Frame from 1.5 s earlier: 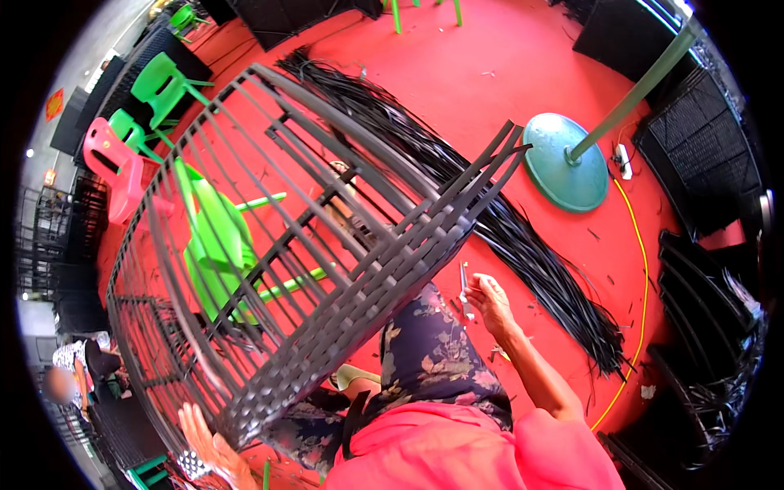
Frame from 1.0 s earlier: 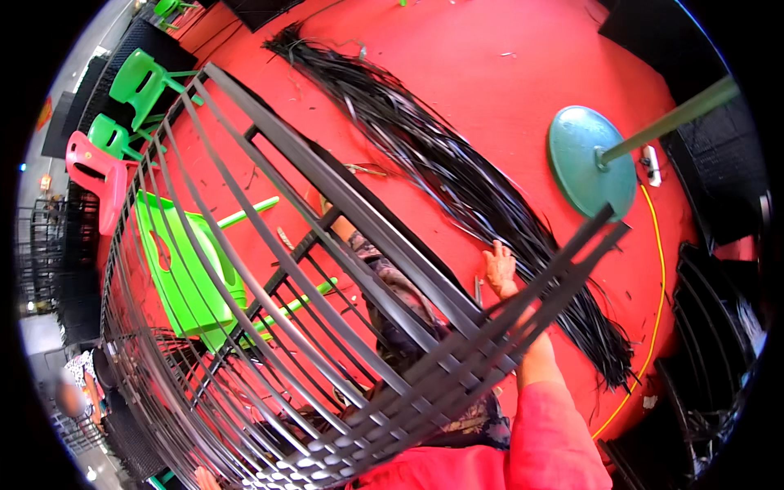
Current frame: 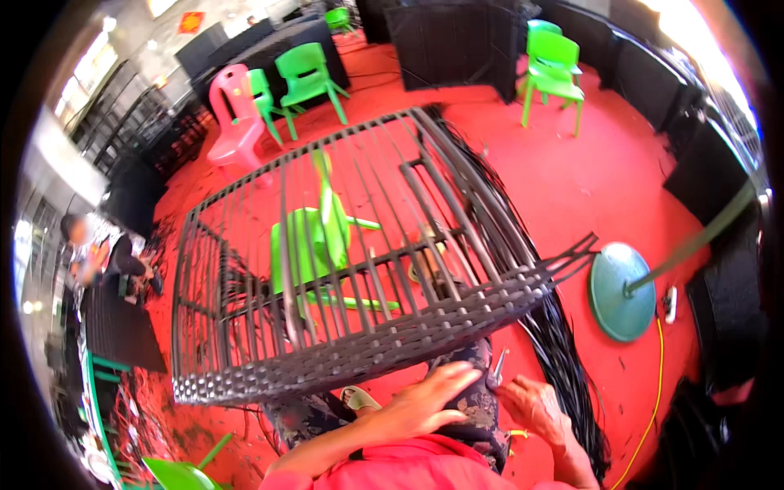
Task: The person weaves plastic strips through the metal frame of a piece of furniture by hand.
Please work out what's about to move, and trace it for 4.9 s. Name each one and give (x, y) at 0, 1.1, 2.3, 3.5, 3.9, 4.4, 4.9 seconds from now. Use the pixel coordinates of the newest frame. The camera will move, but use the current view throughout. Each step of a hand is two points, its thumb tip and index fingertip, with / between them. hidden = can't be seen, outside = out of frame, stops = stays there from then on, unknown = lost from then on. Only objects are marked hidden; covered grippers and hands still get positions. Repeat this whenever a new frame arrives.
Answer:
metal furniture frame with black wicker weave: (343, 263) (343, 263) (343, 263) (379, 269) (376, 269) (367, 261) (367, 261)
long black plastic weaving strip: (495, 382) (504, 448) (515, 421) (535, 245) (532, 244) (529, 240) (489, 253)
left hand: (464, 414)/(475, 370) (492, 452)/(523, 406) (474, 418)/(492, 418) (507, 252)/(504, 242) (503, 256)/(500, 248) (506, 252)/(500, 246) (474, 264)/(472, 258)
right hand: (505, 397)/(503, 391) (518, 444)/(516, 439) (511, 431)/(509, 386) (572, 233)/(578, 235) (569, 227)/(570, 226) (551, 226)/(551, 225) (505, 255)/(512, 258)

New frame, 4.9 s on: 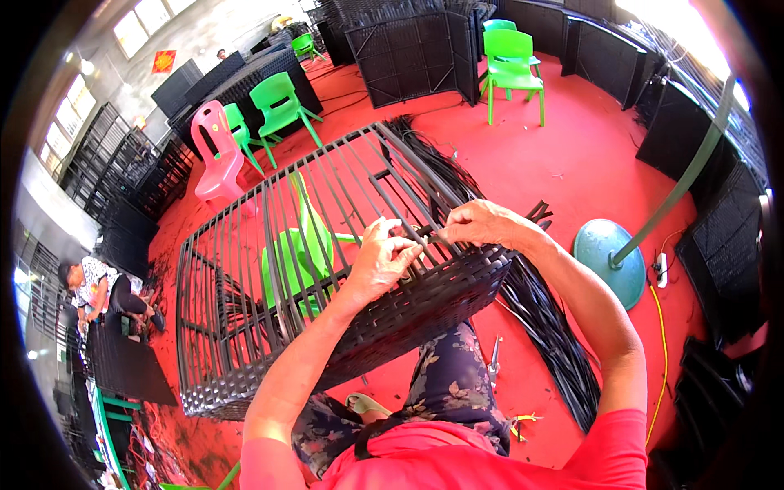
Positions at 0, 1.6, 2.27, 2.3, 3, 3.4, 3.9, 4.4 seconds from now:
long black plastic weaving strip: (431, 238) (370, 278) (355, 271) (352, 272) (344, 308) stops
left hand: (417, 249)/(417, 245) (355, 278)/(357, 281) (335, 282)/(336, 284) (329, 283)/(331, 286) (316, 326)/(315, 328) (317, 329)/(316, 331) (311, 323)/(311, 326) (308, 324)/(309, 327)
right hand: (445, 236)/(454, 239) (379, 266)/(388, 271) (375, 264)/(375, 258) (373, 262)/(373, 256) (403, 333)/(407, 306) (395, 333)/(398, 312) (401, 327)/(407, 316) (410, 354)/(417, 350)

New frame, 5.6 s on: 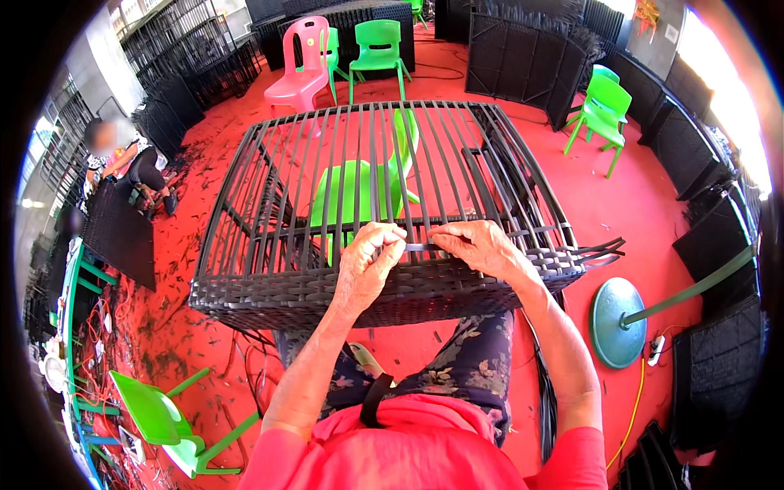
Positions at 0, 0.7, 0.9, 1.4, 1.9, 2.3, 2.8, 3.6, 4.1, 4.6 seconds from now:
long black plastic weaving strip: (419, 247) (434, 244) (434, 243) (408, 239) (394, 237) (352, 234) (378, 243) (322, 246) (336, 246) (304, 234)
left hand: (400, 241)/(398, 244) (421, 248)/(418, 242) (418, 241)/(414, 235) (387, 245)/(384, 233) (366, 228)/(366, 229) (320, 232)/(324, 231) (352, 241)/(351, 230) (304, 240)/(307, 244) (324, 253)/(325, 245) (269, 239)/(269, 238)
right hand: (440, 234)/(440, 231) (450, 235)/(456, 239) (451, 230)/(452, 230) (422, 229)/(432, 238) (419, 231)/(424, 229) (374, 231)/(373, 232) (390, 234)/(408, 246) (334, 241)/(337, 243) (344, 238)/(355, 243) (332, 223)/(338, 221)

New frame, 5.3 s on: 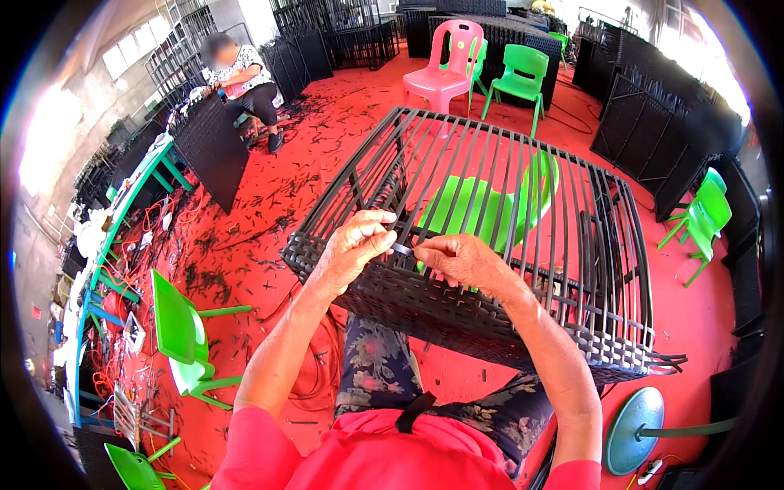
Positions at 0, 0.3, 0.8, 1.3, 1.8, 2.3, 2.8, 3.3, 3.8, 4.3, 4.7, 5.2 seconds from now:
long black plastic weaving strip: (404, 250) (425, 257) (412, 240) (396, 247) (377, 224) (364, 233) (357, 226) (333, 227) (350, 221) (324, 215) (294, 208) (308, 206)
left hand: (389, 231)/(391, 243) (400, 251)/(407, 240) (390, 234)/(389, 234) (374, 241)/(376, 235) (363, 228)/(364, 227) (336, 231)/(341, 229) (339, 221)/(338, 221) (302, 215)/(306, 217) (327, 229)/(334, 218) (297, 204)/(303, 201) (268, 191)/(278, 196) (289, 201)/(296, 198)
right hand: (420, 247)/(421, 255) (436, 247)/(444, 259) (433, 238)/(429, 234) (406, 240)/(413, 249) (400, 233)/(403, 230) (367, 224)/(378, 235) (370, 224)/(373, 222) (355, 210)/(357, 211) (356, 212)/(371, 221) (349, 208)/(353, 208) (312, 200)/(314, 211) (326, 208)/(335, 217)

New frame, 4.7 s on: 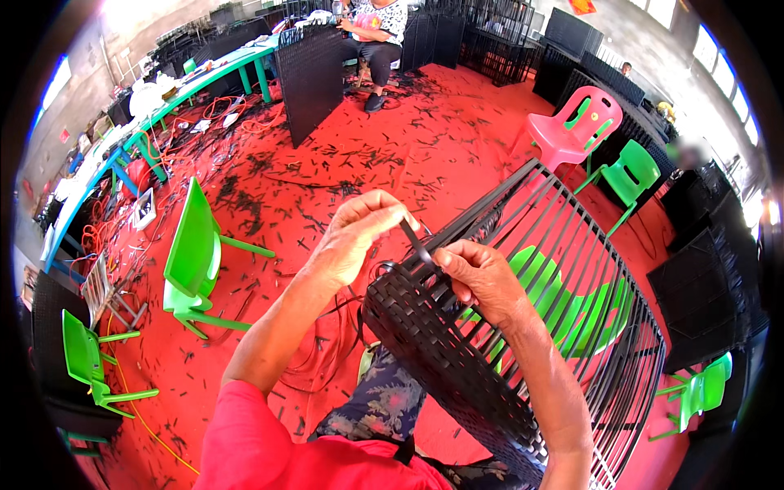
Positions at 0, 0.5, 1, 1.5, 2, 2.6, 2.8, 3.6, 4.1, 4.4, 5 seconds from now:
metal furniture frame with black wicker weave: (524, 318) (524, 318) (524, 318) (524, 318) (518, 319) (516, 321) (519, 321) (518, 322) (521, 326) (521, 330) (525, 336)
long black plastic weaving strip: (418, 244) (428, 242) (424, 242) (365, 222) (373, 214) (352, 197) (337, 189) (329, 198) (380, 243) (374, 228) (527, 381)
left hand: (399, 207)/(407, 219) (410, 225)/(415, 220) (415, 238)/(418, 239) (315, 177)/(322, 181) (401, 234)/(407, 244) (362, 188)/(371, 204) (277, 118)/(293, 132) (248, 115)/(265, 133) (364, 216)/(392, 238) (394, 223)/(397, 229) (376, 215)/(376, 213)
right hand: (443, 249)/(433, 254) (449, 260)/(450, 273) (434, 256)/(438, 272) (526, 340)/(524, 324) (572, 430)/(591, 411) (563, 440)/(580, 424) (559, 445)/(579, 426) (565, 447)/(582, 433) (567, 448)/(583, 434) (568, 447)/(583, 434) outside

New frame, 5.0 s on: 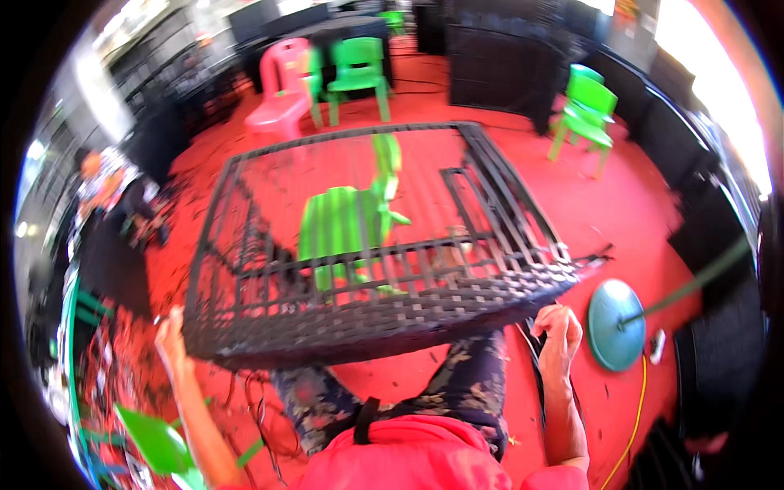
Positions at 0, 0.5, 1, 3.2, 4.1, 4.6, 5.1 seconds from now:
metal furniture frame with black wicker weave: (374, 251) (397, 255) (390, 256) (395, 249) (405, 255) stops
long black plastic weaving strip: (398, 277) (426, 291) (420, 293) (418, 289) (444, 289) stops
left hand: (175, 306)/(180, 304) (166, 305)/(172, 301) (108, 333)/(116, 331) (174, 308)/(179, 302) (116, 346)/(120, 337) (118, 356)/(122, 345) (124, 358)/(126, 350)
right hand: (555, 309)/(543, 319) (590, 262)/(567, 254) (619, 252)/(596, 231) (612, 242)/(602, 232) (615, 244)/(608, 238) (638, 244)/(607, 232) (641, 248)/(609, 233)

